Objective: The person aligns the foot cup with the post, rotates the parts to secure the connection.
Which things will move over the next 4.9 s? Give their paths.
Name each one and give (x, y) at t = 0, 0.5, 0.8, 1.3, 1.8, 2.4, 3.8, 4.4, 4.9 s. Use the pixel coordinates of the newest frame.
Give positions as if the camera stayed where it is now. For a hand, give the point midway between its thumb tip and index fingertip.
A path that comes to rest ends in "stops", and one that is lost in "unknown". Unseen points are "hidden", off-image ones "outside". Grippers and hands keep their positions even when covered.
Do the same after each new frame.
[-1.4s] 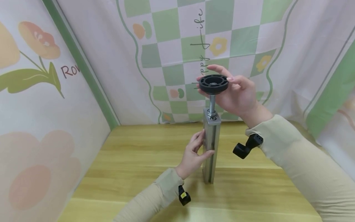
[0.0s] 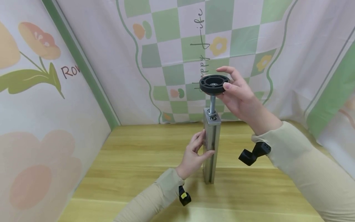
right hand: (227, 77) (227, 80) (227, 80) (224, 82) (226, 73) (221, 73) (220, 78) (219, 81) (218, 81)

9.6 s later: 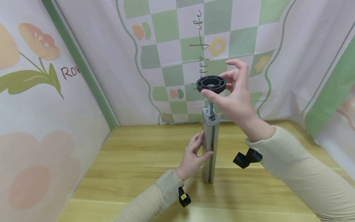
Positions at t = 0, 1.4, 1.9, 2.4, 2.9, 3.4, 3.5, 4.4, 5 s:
right hand: (222, 76) (220, 80) (222, 81) (222, 83) (220, 85) (225, 86) (226, 87) (227, 70) (220, 76)

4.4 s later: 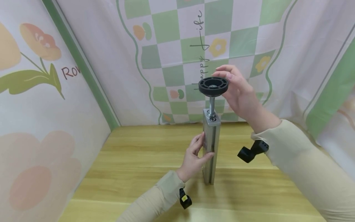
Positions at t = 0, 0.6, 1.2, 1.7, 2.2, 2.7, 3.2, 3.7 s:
right hand: (228, 71) (220, 76) (225, 79) (223, 80) (221, 82) (220, 83) (224, 70) (219, 72)

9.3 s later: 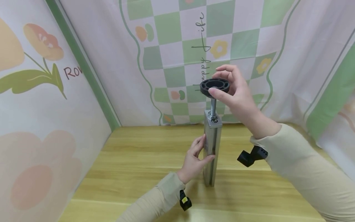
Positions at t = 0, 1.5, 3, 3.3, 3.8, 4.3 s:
black foot cup with threaded stem: (215, 91) (215, 91) (221, 94) (228, 106) (234, 124) (237, 138)
silver aluminum post: (212, 150) (211, 150) (196, 147) (189, 147) (186, 151) (184, 155)
left hand: (217, 145) (218, 145) (200, 151) (193, 152) (191, 156) (193, 159)
right hand: (220, 80) (222, 82) (224, 94) (230, 107) (241, 126) (245, 139)

